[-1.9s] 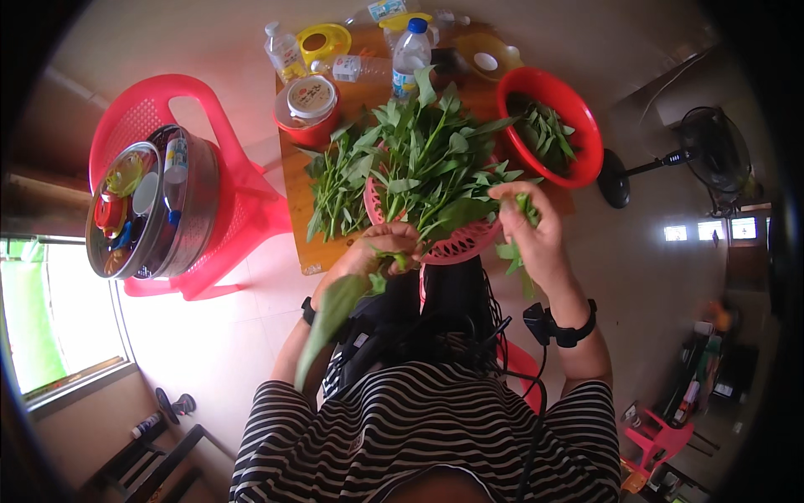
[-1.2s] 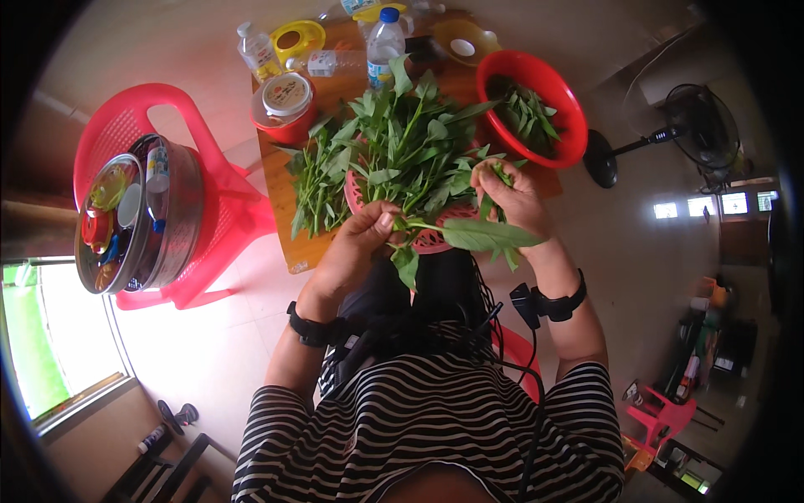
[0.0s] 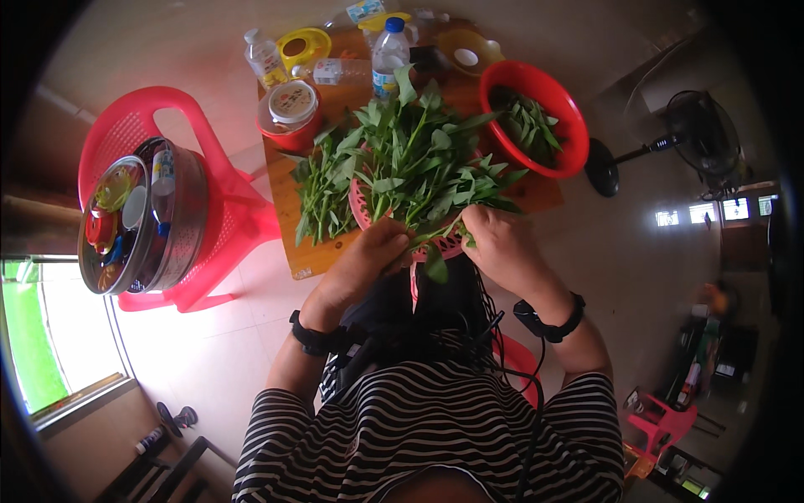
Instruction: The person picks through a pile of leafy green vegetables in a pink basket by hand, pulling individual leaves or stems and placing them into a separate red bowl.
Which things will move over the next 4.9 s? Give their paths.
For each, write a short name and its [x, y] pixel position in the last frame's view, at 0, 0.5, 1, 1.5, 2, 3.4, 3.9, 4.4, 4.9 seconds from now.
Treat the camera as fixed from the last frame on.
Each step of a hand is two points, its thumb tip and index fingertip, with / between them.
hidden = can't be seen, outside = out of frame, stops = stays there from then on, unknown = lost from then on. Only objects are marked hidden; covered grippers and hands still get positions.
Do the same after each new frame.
short leafy green stem: [430, 239] [414, 249] [422, 248] hidden hidden hidden hidden hidden hidden
handful of green leaves: [470, 231] [414, 213] [504, 156] [577, 113] [530, 120] hidden hidden hidden hidden
large branching leafy green stem: hidden hidden hidden hidden hidden [395, 152] [390, 147] [392, 136] [353, 120]
left hand: [407, 237]/[413, 240] [406, 241]/[407, 237] [414, 251]/[415, 239] [311, 202]/[303, 194] [320, 187]/[323, 168] [366, 191]/[354, 180] [361, 195]/[360, 184] [331, 195]/[344, 188] [324, 213]/[335, 198]
right hand: [473, 230]/[473, 220] [429, 250]/[421, 217] [439, 263]/[447, 251] [576, 98]/[576, 93] [535, 128]/[543, 107] [470, 224]/[464, 202] [465, 228]/[459, 206] [472, 223]/[465, 202] [467, 223]/[458, 201]

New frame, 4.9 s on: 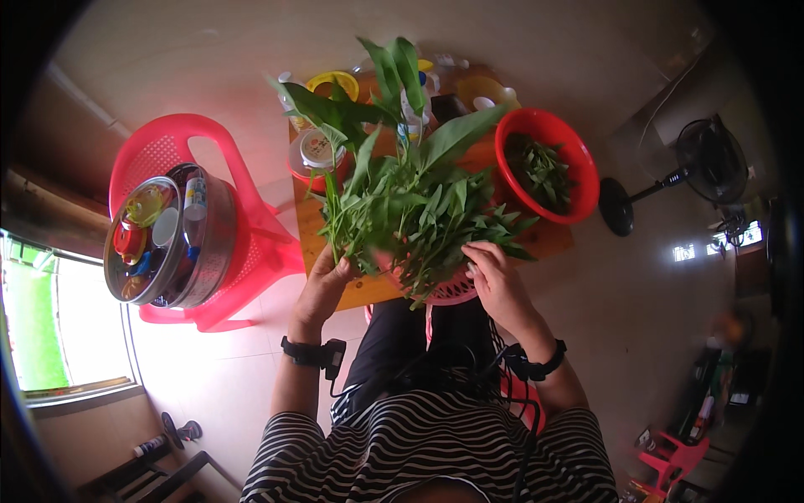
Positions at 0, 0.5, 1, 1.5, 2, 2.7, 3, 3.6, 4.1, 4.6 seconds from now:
large branching leafy green stem: [374, 170] [394, 209] [422, 217] [421, 230] [425, 245] [432, 249] [426, 242] [417, 244] [418, 225] [427, 230]
handful of green leaves: hidden hidden hidden hidden [583, 262] hidden hidden hidden hidden [536, 234]
right hand: [477, 269]/[469, 249] [541, 229]/[535, 213] [521, 258]/[512, 245] [522, 253]/[518, 242] [563, 241]/[578, 225] [529, 254]/[532, 252] [533, 238]/[535, 229] [478, 286]/[480, 282] [462, 280]/[472, 276] [532, 208]/[523, 208]

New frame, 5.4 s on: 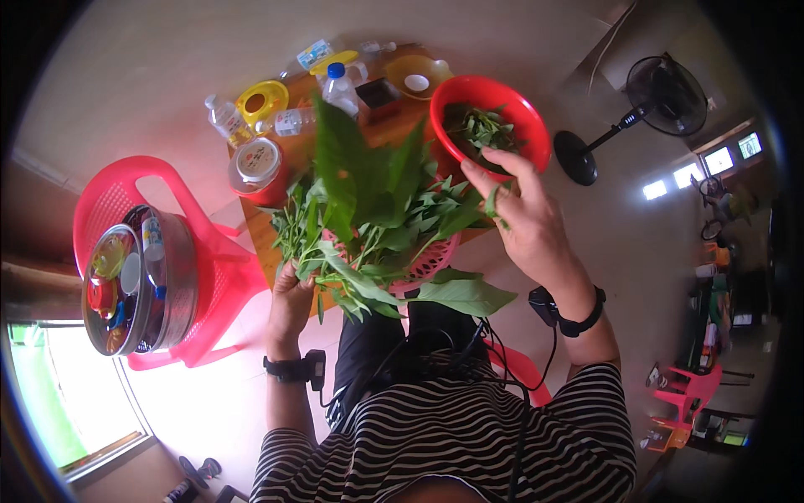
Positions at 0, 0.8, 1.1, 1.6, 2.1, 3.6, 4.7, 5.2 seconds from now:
large branching leafy green stem: [367, 239] [370, 260] [371, 266] [379, 261] [384, 253] [361, 224] [383, 261] [374, 228]
handful of green leaves: [494, 205] [471, 249] [460, 249] [485, 278] hidden [466, 254] [419, 281] [410, 232]
left hand: [312, 275]/[312, 262] [319, 284]/[319, 266] [323, 278]/[328, 260] [329, 270]/[337, 254] [339, 266]/[349, 262] [302, 252]/[310, 249] [329, 268]/[340, 269] [327, 250]/[340, 246]
right hand: [491, 199]/[477, 168] [441, 231]/[440, 236] [400, 276]/[400, 289] [400, 296]/[391, 289] [408, 274]/[399, 270] [457, 252]/[458, 251] [407, 301]/[401, 289] [419, 263]/[415, 245]

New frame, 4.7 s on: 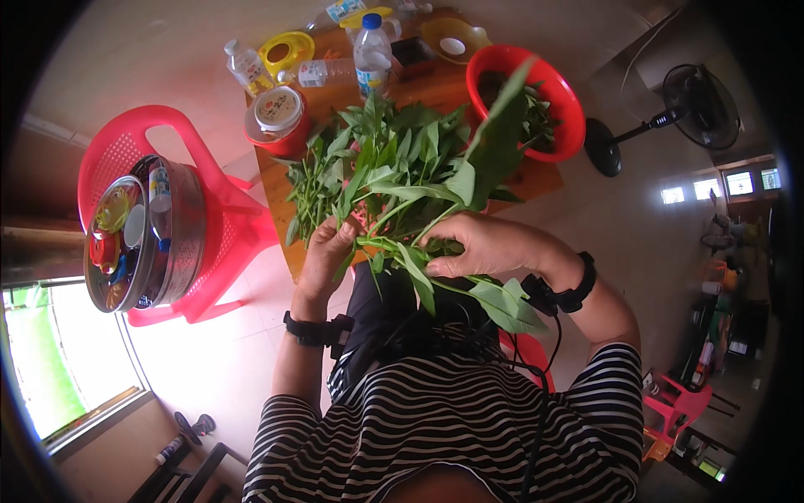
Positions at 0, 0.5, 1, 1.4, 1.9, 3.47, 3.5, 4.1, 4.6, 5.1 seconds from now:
large branching leafy green stem: [408, 224] [401, 188] [388, 171] [396, 187] [402, 206] [402, 204] [402, 205] [401, 206] [414, 206] [404, 184]
handful of green leaves: [446, 249] [440, 196] [571, 103] [530, 103] hidden hidden hidden hidden hidden hidden
handful of green leaves: hidden hidden hidden hidden hidden [520, 287] [519, 287] [535, 278] [517, 291] [486, 230]
left hand: [349, 227]/[360, 229] [349, 207]/[363, 204] [331, 207]/[341, 200] [341, 218]/[353, 213] [341, 219]/[351, 226] [378, 218]/[383, 213] [376, 217]/[382, 212] [365, 218]/[375, 213] [355, 224]/[366, 214] [355, 180]/[360, 172]
right hand: [431, 269]/[425, 256] [446, 230]/[444, 211] [576, 74]/[570, 71] [534, 95]/[550, 74] [468, 177]/[476, 159] [431, 215]/[430, 210] [436, 202]/[434, 198] [450, 226]/[452, 215] [443, 255]/[444, 250] [409, 249]/[415, 249]

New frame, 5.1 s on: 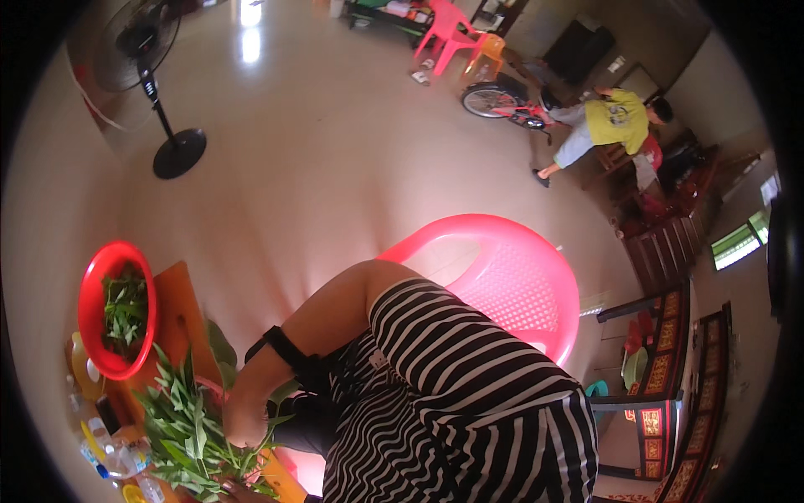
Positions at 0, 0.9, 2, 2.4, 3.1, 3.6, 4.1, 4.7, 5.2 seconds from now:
large branching leafy green stem: [207, 446] [203, 435] [215, 495] [222, 473] [207, 455] [201, 472] [209, 491] [197, 470] [200, 477]
handful of green leaves: [226, 365] [250, 352] [233, 353] [281, 390] [271, 359] [234, 371] [182, 384] [115, 299] hidden
left hand: [218, 483]/[212, 474] [213, 469]/[208, 460] outside outside outside outside outside [250, 498]/[246, 499] [241, 490]/[233, 491]
right hand: [257, 442]/[258, 432] [215, 356]/[218, 347] [191, 398]/[195, 402] [238, 465]/[274, 466] [243, 414]/[242, 415] [222, 408]/[218, 404] [178, 405]/[171, 397] [87, 293]/[78, 274] [198, 422]/[195, 420]

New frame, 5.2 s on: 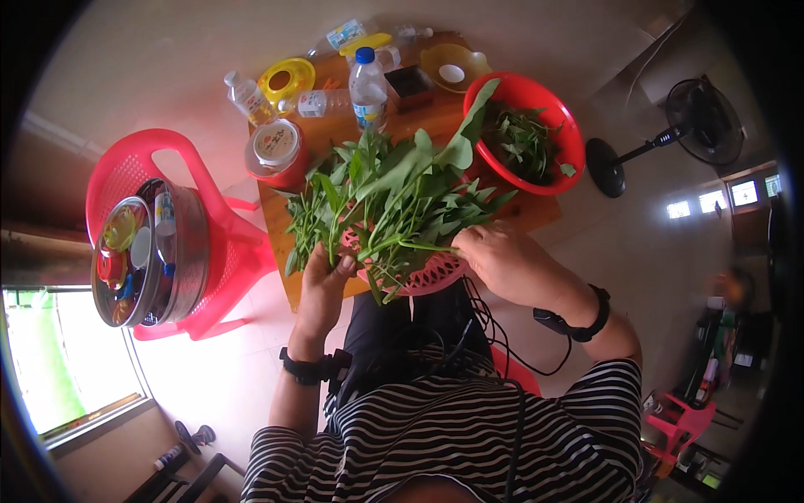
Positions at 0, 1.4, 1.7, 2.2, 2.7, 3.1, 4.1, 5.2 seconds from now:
large branching leafy green stem: [371, 207] [366, 219] [379, 233] [396, 284] [395, 305] [365, 288] [349, 232] [376, 236]
left hand: [353, 258]/[352, 246] [339, 283]/[346, 269] [341, 289]/[347, 283] [341, 311]/[347, 313] [333, 316]/[337, 319] [313, 310]/[321, 308] [327, 275]/[339, 261] [365, 281]/[355, 237]
right hand: [469, 257]/[472, 254] [541, 104]/[554, 108] [532, 123]/[540, 125] [542, 119]/[543, 100] [484, 215]/[459, 245] [465, 176]/[433, 213] [429, 240]/[417, 225] [377, 276]/[371, 265]

